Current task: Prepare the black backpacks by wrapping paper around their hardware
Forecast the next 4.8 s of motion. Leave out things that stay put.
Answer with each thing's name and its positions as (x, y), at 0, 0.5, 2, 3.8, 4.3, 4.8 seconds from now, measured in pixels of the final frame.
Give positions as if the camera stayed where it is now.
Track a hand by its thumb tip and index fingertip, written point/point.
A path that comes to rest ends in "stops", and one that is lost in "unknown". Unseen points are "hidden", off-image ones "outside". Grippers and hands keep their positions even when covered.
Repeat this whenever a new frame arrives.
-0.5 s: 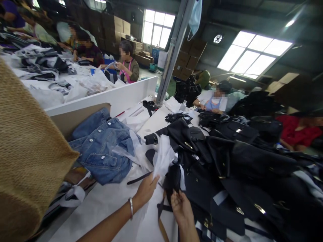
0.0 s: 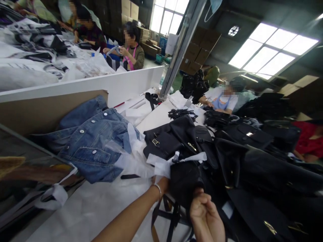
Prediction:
black backpack with gold clasp: (204, 195) (194, 200) (191, 184) stops
right hand: (204, 201)/(204, 191) (174, 190)/(175, 190) unknown

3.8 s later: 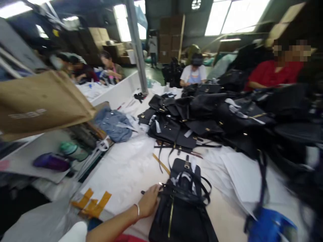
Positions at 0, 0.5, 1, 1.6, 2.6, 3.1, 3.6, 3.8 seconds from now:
small gray thread snips: hidden hidden hidden (123, 188) (140, 192) (137, 190) hidden hidden
left hand: (152, 200)/(159, 185) (109, 181)/(111, 173) (119, 187)/(121, 178) (112, 178)/(119, 169) (122, 189)/(126, 188) (127, 194)/(130, 193) unknown

